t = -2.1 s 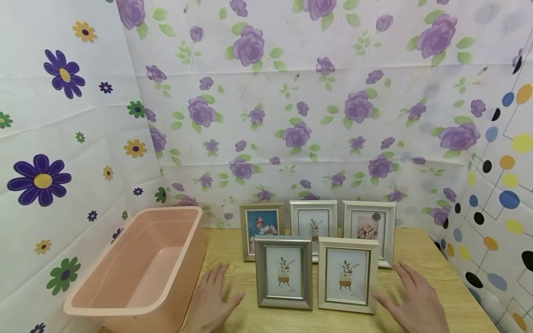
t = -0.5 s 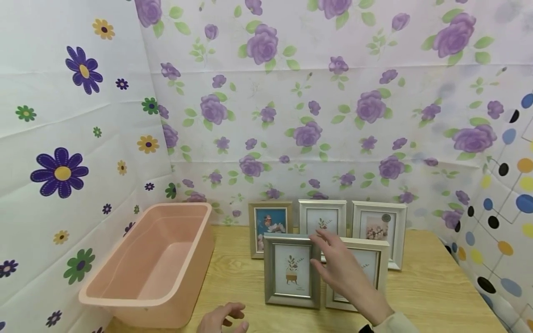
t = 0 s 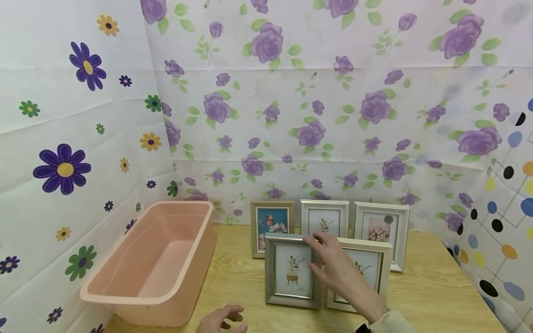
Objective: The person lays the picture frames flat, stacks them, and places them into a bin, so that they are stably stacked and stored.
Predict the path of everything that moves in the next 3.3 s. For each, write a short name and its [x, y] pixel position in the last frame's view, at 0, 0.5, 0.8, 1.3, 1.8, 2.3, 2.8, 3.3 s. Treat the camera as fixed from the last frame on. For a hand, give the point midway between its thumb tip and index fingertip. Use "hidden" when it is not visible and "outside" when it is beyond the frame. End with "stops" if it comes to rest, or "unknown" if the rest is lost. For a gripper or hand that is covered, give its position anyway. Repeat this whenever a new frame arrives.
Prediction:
dark silver picture frame with plant print: [293, 270] [289, 274] [287, 278] [281, 277] [276, 284] [277, 290] [277, 294] [274, 296]
left hand: [244, 312] [243, 313] [242, 312] [232, 295] unknown
right hand: [303, 249] [298, 253] [297, 254] [305, 259] [305, 277] [306, 287] [303, 294] [299, 302]

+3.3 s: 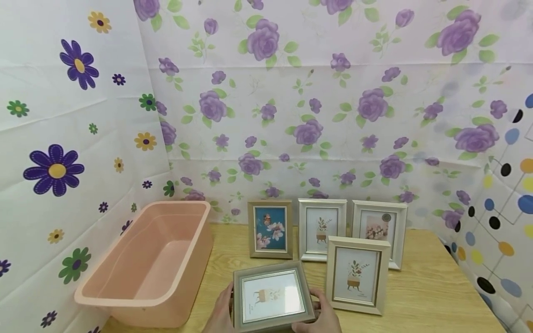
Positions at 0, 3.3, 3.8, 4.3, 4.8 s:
right hand: [298, 301] [318, 300] [365, 258] [367, 250] [366, 251]

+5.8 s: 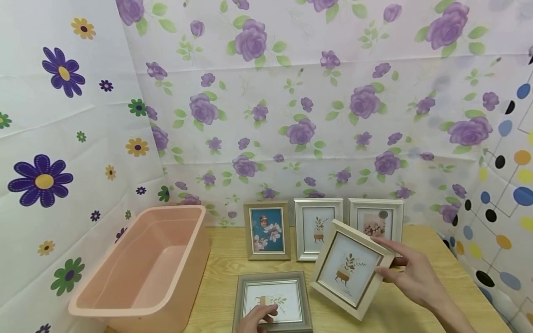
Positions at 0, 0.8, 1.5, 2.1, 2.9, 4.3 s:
cream picture frame with plant print: [351, 269] [322, 267] [295, 279] [295, 281] [282, 288] [271, 298]
left hand: [276, 315] [271, 287] [260, 279] [253, 285] [249, 295] [244, 299]
right hand: [366, 250] [350, 260] [324, 272] [323, 277] [306, 289] [296, 307]

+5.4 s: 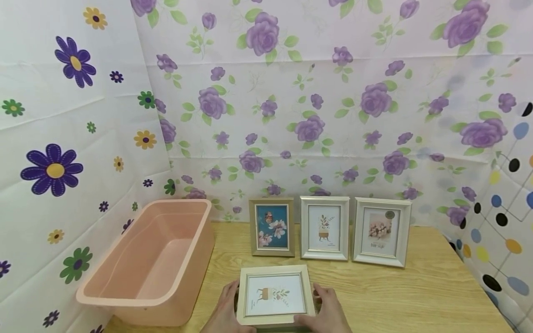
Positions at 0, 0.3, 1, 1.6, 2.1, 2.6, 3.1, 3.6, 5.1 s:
gold picture frame with blue floral print: [272, 227] [272, 227] [272, 227] [272, 227] [270, 229] [265, 233] [267, 230] [273, 222] [286, 281]
left hand: [247, 296] [244, 294] [231, 294] [234, 297] [234, 297] [234, 297] [234, 294] [233, 287] [242, 276]
right hand: [299, 296] [297, 270] [281, 218] [276, 211] [275, 211] [273, 213] [277, 212] [290, 213] [312, 282]

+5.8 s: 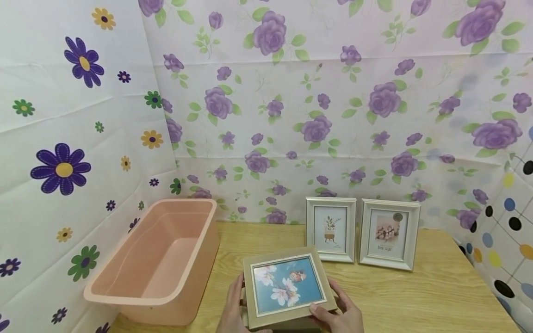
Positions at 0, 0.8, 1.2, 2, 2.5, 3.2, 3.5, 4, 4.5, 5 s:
right hand: [314, 290] [307, 297] [305, 300] [303, 299] [311, 282] [332, 213] [331, 206] [327, 206] [330, 208] [332, 210]

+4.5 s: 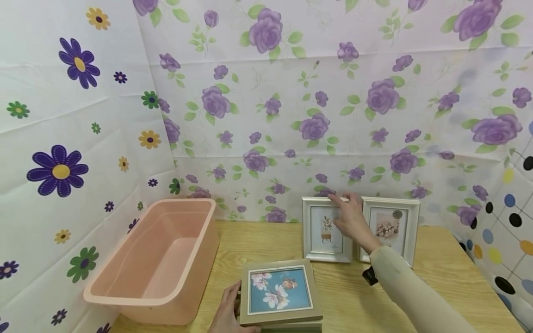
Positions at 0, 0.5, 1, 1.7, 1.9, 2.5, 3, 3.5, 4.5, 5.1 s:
white picture frame with plant print: [327, 229] [322, 233] [323, 223] [317, 221] [314, 227] [296, 258] [292, 268] [290, 274] [280, 280] [280, 282]
left hand: [249, 296] [244, 295] [244, 289] [243, 276] [244, 272] [252, 252] [247, 256] [251, 271] [249, 288] [250, 290]
right hand: [329, 207] [331, 208] [340, 205] [347, 215] [346, 225] [330, 261] [325, 271] [322, 275] [305, 288] [307, 293]

